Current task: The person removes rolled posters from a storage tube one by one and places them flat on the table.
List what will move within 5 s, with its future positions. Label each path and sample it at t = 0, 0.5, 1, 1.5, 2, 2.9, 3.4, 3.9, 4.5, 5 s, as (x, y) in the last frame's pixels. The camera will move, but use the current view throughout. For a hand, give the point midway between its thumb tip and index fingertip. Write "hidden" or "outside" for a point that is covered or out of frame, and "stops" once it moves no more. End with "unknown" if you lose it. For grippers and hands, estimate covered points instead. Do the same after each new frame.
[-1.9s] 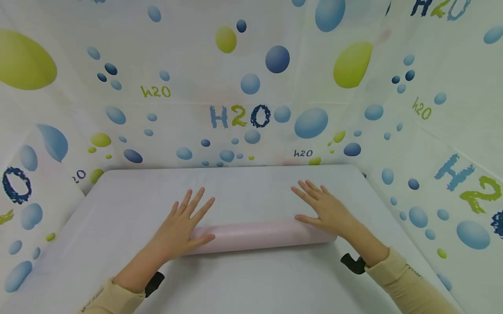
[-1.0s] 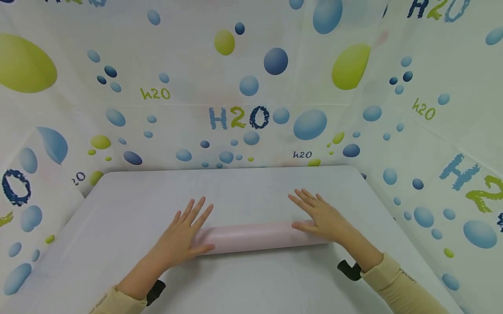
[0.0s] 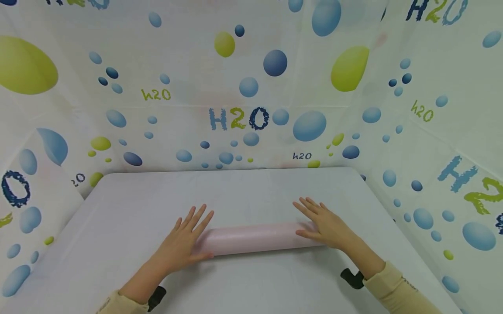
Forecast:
left hand: (207, 234) (206, 238) (203, 240) (198, 241) (194, 240) (197, 246) (203, 247) (208, 250) stops
right hand: (289, 217) (292, 222) (294, 229) (296, 232) (294, 232) (298, 234) (302, 229) (304, 224) (297, 225) (290, 228)

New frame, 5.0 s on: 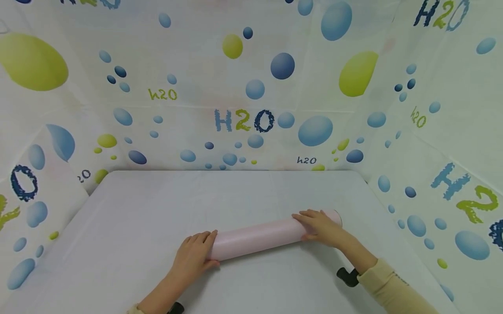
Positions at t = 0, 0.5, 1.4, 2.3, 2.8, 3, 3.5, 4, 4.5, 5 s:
left hand: (212, 248) (216, 249) (219, 249) (224, 248) (222, 242) (216, 237) (208, 241) (208, 244) (207, 242) (203, 241)
right hand: (291, 228) (283, 231) (263, 237) stops

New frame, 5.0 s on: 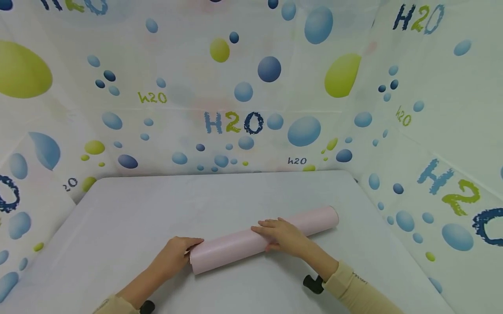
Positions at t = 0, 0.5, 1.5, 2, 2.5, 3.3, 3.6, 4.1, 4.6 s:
white rolled poster: hidden (188, 256) (175, 264) (180, 264) (183, 263) (187, 262) (185, 262) stops
left hand: (192, 246) (186, 248) (157, 257) (164, 247) (186, 260) (183, 259) (179, 261) (172, 264) (167, 265)

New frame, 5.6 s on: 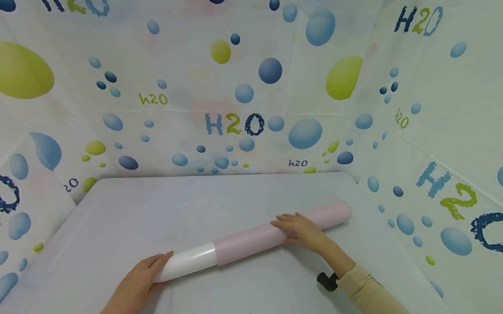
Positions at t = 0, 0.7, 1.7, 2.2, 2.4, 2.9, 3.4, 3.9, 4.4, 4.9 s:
white rolled poster: (190, 261) (189, 259) (194, 255) (194, 254) (194, 254) (194, 254) (186, 257) (170, 262) (152, 265) (141, 264)
left hand: (163, 269) (150, 270) (192, 248) (204, 249) (203, 250) (201, 251) (191, 255) (171, 260) (153, 264) (140, 265)

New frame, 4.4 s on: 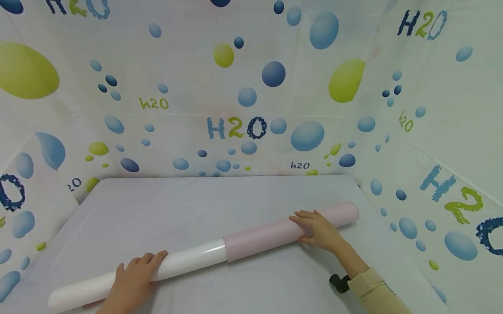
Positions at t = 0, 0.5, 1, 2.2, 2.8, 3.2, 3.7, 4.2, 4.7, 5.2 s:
pink storage tube: (292, 230) (292, 230) (298, 228) (305, 224) (304, 222) (303, 220) (294, 217) (282, 213) (270, 210) (263, 206)
white rolled poster: (156, 270) (145, 269) (141, 269) (139, 273) (143, 275) (145, 277) (154, 275) (162, 274) (171, 271) (179, 270)
left hand: (157, 269) (145, 269) (141, 269) (137, 273) (139, 275) (141, 277) (150, 276) (158, 275) (167, 272) (175, 270)
right hand: (289, 229) (288, 229) (293, 227) (301, 223) unknown

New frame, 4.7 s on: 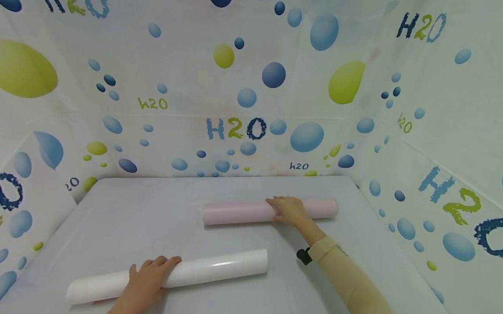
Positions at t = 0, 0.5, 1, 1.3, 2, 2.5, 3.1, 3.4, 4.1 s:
pink storage tube: (270, 211) (263, 208) (256, 205) (252, 202) (249, 198) stops
white rolled poster: (171, 275) (180, 273) (184, 273) (185, 272) (185, 270) (187, 271) (187, 271) (189, 271) (193, 269)
left hand: (167, 276) (175, 274) (178, 274) (180, 273) (180, 271) (181, 272) (182, 271) (183, 271) (187, 270)
right hand: (263, 210) (255, 207) (248, 204) (245, 202) (241, 196) (241, 194) (240, 193) (241, 193) (243, 196)

